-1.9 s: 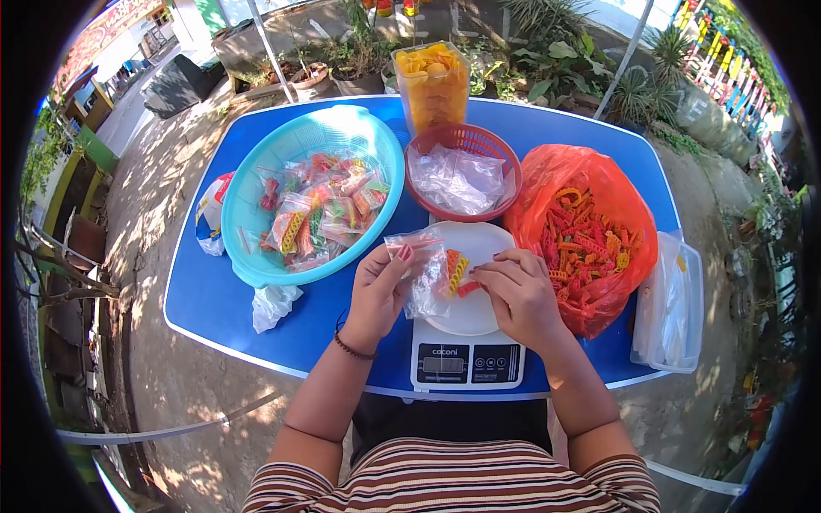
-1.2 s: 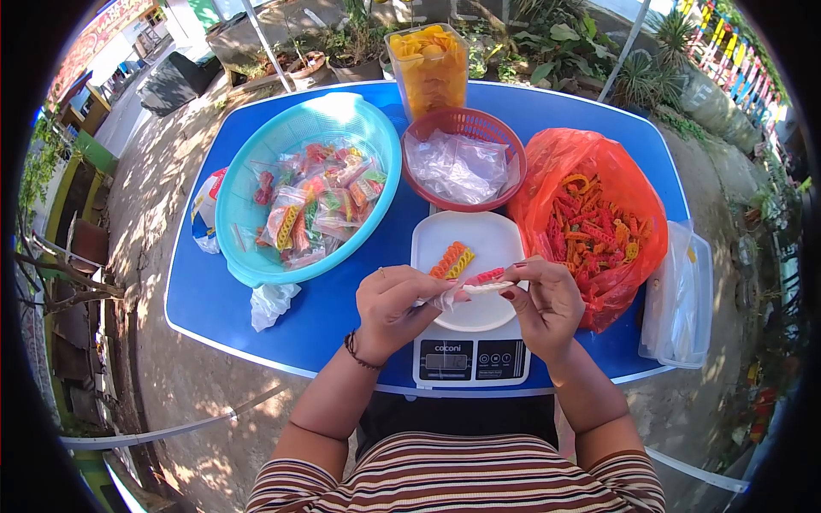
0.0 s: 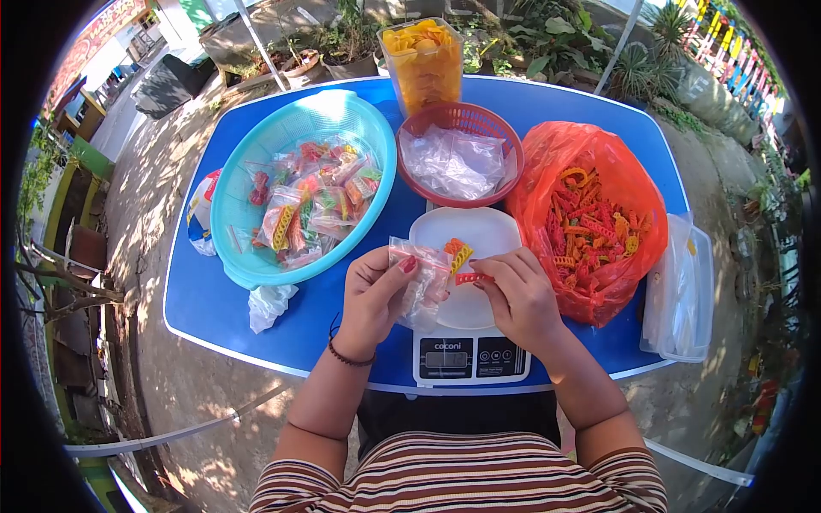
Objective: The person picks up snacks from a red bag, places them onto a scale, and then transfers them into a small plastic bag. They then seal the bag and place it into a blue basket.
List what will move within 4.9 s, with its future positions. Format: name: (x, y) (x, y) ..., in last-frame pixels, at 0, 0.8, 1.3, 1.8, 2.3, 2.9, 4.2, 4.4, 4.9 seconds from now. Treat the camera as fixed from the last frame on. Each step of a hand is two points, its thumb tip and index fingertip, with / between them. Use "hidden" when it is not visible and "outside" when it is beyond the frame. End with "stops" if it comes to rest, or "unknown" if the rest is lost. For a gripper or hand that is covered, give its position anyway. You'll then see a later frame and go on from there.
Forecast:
small clear zip bag: (422, 278) (443, 300) (449, 300) (418, 267) (431, 272) (442, 294) (444, 291) (442, 282) (450, 292)
red lattice snack: (471, 277) (484, 290) (471, 296) (418, 279) (423, 283) hidden (437, 309) hidden hidden
yellow lattice snack: (458, 262) (458, 262) (458, 262) (458, 262) (468, 273) (467, 286) (448, 293) (450, 290) (450, 297)
orange lattice snack: (448, 254) (448, 254) (448, 254) (448, 254) (448, 254) (448, 254) (486, 252) (485, 273) (483, 285)
left hand: (410, 265)/(425, 255) (465, 315)/(464, 290) (455, 302)/(467, 287) (391, 250)/(419, 247) (425, 264)/(433, 254) (456, 302)/(466, 282) (436, 284)/(444, 267) (435, 282)/(438, 262) (449, 295)/(452, 273)
right hand: (485, 282)/(478, 270) (487, 300)/(503, 273) (480, 309)/(484, 294) (475, 283)/(459, 248) (491, 275)/(484, 267) (493, 291)/(497, 282) (507, 266)/(506, 250) (515, 274)/(517, 258) (498, 291)/(510, 279)

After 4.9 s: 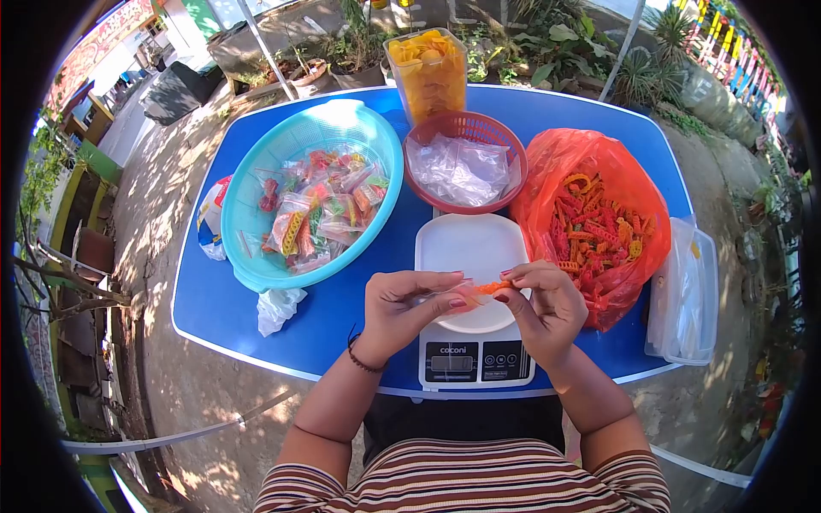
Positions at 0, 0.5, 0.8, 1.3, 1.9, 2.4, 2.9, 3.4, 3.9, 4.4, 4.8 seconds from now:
small clear zip bag: (455, 296) (458, 301) (462, 300) (471, 307) (348, 247) (279, 247) stops
orange lattice snack: (488, 289) (457, 303) (461, 305) (468, 308) hidden hidden hidden hidden hidden hidden hidden
left hand: (454, 299)/(457, 277) (453, 296)/(461, 280) (453, 301)/(459, 289) (451, 299)/(454, 293) (311, 283)/(302, 273) (290, 293)/(279, 267) (421, 306)/(430, 271) (570, 321)/(585, 283) (584, 346)/(602, 302) (569, 321)/(589, 295) (594, 236)/(610, 213)
right hand: (502, 295)/(514, 282) (475, 317)/(473, 299) (478, 308)/(486, 294) (488, 304)/(495, 300) (365, 273)/(354, 260) (303, 288)/(284, 262) (440, 293)/(432, 273) (634, 229)/(633, 220) (625, 253)/(625, 251) (605, 269)/(614, 251) (612, 262)/(625, 244)

